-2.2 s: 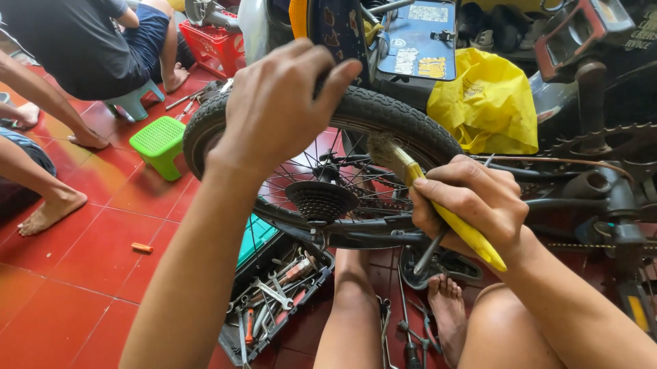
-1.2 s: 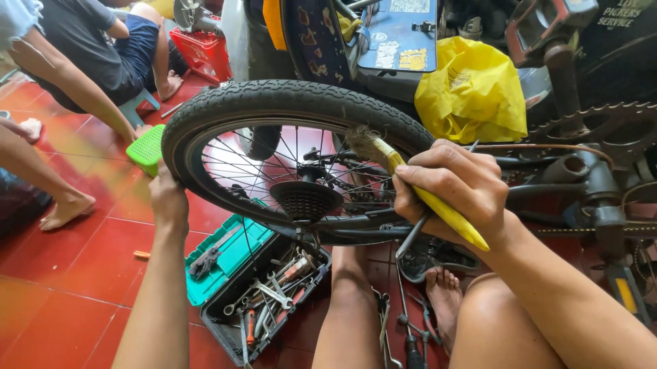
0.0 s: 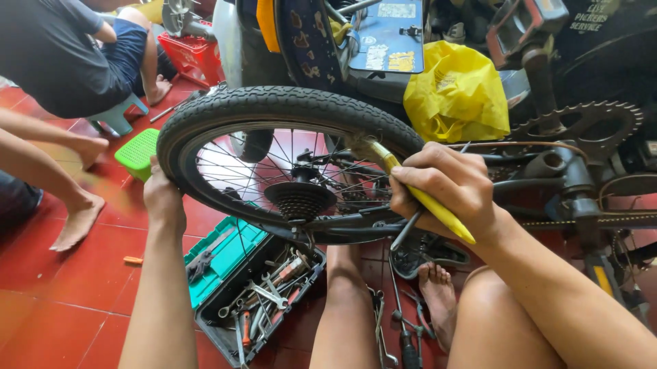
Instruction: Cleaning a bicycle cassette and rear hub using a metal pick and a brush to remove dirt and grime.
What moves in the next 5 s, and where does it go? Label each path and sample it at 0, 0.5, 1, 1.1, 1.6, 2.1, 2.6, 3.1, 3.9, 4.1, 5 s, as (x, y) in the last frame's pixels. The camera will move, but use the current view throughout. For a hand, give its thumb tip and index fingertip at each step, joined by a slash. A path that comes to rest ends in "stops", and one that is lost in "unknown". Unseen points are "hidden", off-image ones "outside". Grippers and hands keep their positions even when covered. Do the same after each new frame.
bicycle rear wheel with cassette: (300, 172) (298, 169) (305, 166) (306, 167) (299, 168) (310, 168) (308, 175) (294, 181) (316, 168) (319, 168) (294, 171)
yellow-handled brush: (413, 187) (413, 182) (428, 185) (432, 184) (460, 176) (479, 130) (493, 133) (495, 140) (509, 130) (511, 134) (503, 137)
metal pick: (423, 207) (421, 202) (438, 203) (442, 202) (461, 195) (497, 142) (526, 131) (536, 134) (547, 129) (550, 133) (532, 137)
left hand: (156, 154)/(178, 159) (348, 101)/(312, 90) (238, 87)/(235, 83) (184, 98)/(198, 108) (156, 165)/(180, 165) (308, 73)/(287, 91) (220, 91)/(218, 118) (150, 157)/(172, 163) (295, 72)/(288, 70) (279, 76)/(264, 96) (147, 150)/(160, 147)
right hand: (387, 181)/(391, 179) (391, 178)/(399, 172) (406, 176)/(414, 172) (408, 180)/(417, 173) (429, 160)/(438, 166) (460, 121)/(467, 132) (481, 128)/(488, 137) (480, 132)/(478, 136) (495, 122)/(501, 129) (497, 128)/(502, 132) (488, 130)/(492, 135)

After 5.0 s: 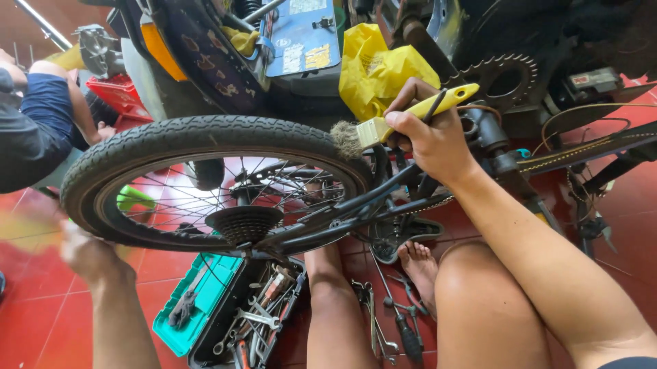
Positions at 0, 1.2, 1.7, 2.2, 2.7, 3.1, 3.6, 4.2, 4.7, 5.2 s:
yellow-handled brush: (406, 117) (406, 120) (351, 218) outside outside outside (292, 327) (329, 298) stops
metal pick: (431, 111) (441, 109) (365, 200) (302, 275) (295, 281) (302, 324) hidden hidden (287, 261) (271, 274)
left hand: (65, 218)/(82, 210) (63, 234)/(63, 221) (266, 251)/(266, 244) (262, 261)/(252, 257) (259, 244)/(267, 241) (259, 244)/(266, 246) (258, 251)/(269, 251) (264, 251)/(277, 252) (270, 247)/(263, 253) (259, 247)/(263, 253)
right hand: (389, 114)/(395, 117) (392, 113)/(403, 116) (341, 212)/(346, 207) (318, 279)/(313, 255) (311, 280)/(304, 259) (313, 313)/(306, 299) (331, 303)/(333, 305) (328, 307)/(333, 308) (275, 270)/(271, 274) (267, 286)/(263, 281)

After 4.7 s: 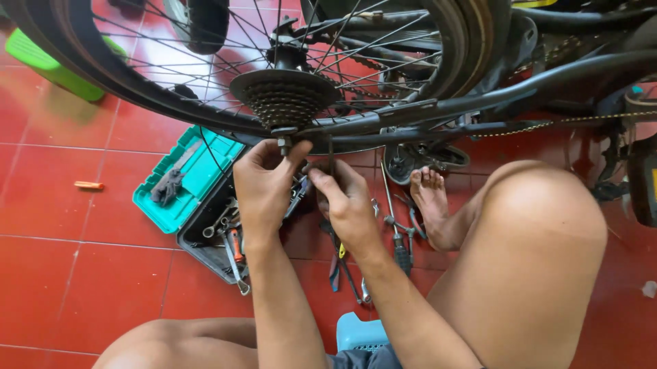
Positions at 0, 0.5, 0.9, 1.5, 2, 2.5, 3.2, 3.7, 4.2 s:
metal pick: (331, 164) (311, 175) (311, 176) (303, 187) (306, 184) (308, 209) (311, 245) (298, 244) (299, 242)
left hand: (316, 142)/(302, 147) (299, 138)/(300, 146) (307, 138)/(301, 143) (306, 143)/(294, 152) (305, 140)/(311, 157) (309, 141)/(294, 150) (305, 143)/(294, 152) (307, 148)/(290, 152) (301, 146)/(290, 152)
right hand: (314, 170)/(307, 175) (306, 188)/(297, 181) (303, 195)/(298, 189) (291, 194)/(281, 199) (298, 191)/(294, 177) (299, 191)/(294, 168) (293, 211)/(293, 190) (288, 206)/(291, 193) (287, 215)/(282, 196)

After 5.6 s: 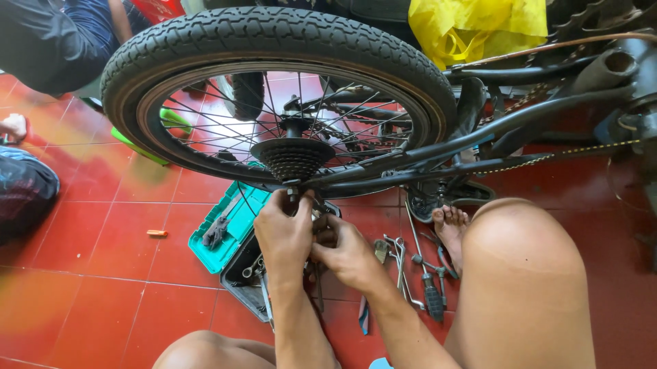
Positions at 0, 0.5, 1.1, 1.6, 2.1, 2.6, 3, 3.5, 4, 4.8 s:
metal pick: (317, 277) (330, 274) (320, 278) (330, 265) (329, 265) (317, 278) (313, 275) (318, 279) (330, 275) (341, 270)
right hand: (304, 246)/(306, 230) (305, 244)/(304, 226) (303, 250)/(303, 228) (306, 246)/(297, 225) (314, 238)/(301, 220) (308, 244)/(302, 228) (307, 245)/(300, 230) (301, 248)/(300, 234) (305, 243)/(308, 227) (323, 234)/(308, 223)

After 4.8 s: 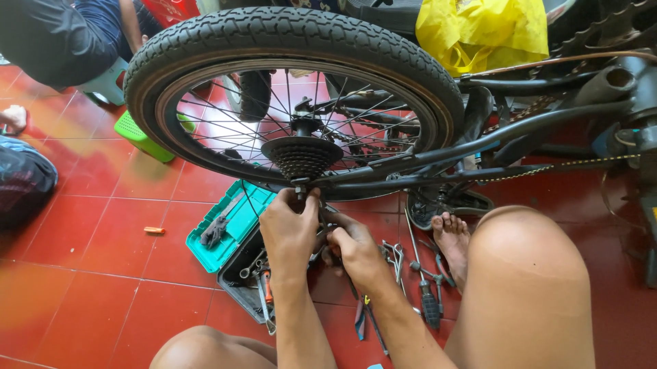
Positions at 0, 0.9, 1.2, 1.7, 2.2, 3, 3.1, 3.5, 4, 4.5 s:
metal pick: (344, 269) (338, 255) (335, 244) (326, 217) (327, 215) (362, 211) (370, 211) (368, 200) (347, 196) hidden
left hand: (318, 191)/(308, 197) (320, 191)/(310, 198) (315, 191)/(317, 202) (315, 191)/(316, 201) (314, 192)/(316, 199) (316, 188)/(316, 195) (314, 187)/(318, 194) (307, 193)/(320, 199) (315, 194)/(316, 195) (307, 192)/(324, 197)
right hand: (328, 232)/(314, 221) (322, 229)/(320, 220) (319, 229)/(316, 221) (323, 226)/(321, 220) (328, 225)/(326, 219) (339, 209)/(337, 210) (342, 202)/(340, 202) (346, 194)/(345, 207) (326, 192)/(321, 197) (332, 195)/(325, 193)

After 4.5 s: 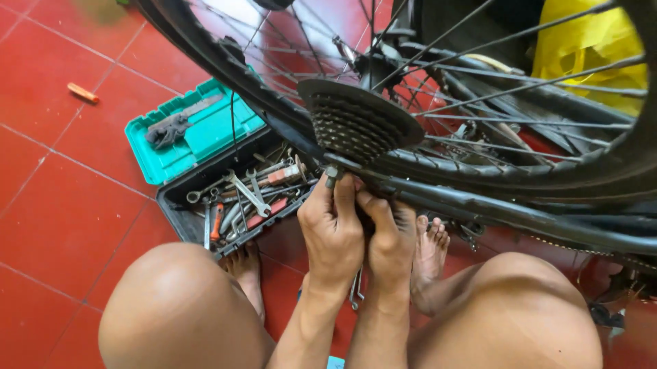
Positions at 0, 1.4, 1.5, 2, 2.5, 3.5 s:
metal pick: hidden (390, 208) (389, 209) (366, 225) (355, 223) (383, 217)
small metal bolt: hidden (338, 190) (339, 191) (332, 212) (330, 211) (327, 223)
left hand: (341, 175)/(358, 190) (338, 196)/(333, 190) (340, 199)/(331, 194) (338, 216)/(324, 200) (337, 214)/(324, 204) (332, 240)/(320, 214)
right hand: (365, 186)/(357, 178) (350, 197)/(341, 180) (348, 198)/(339, 181) (338, 221)/(325, 202) (329, 222)/(326, 204) (337, 217)/(335, 206)

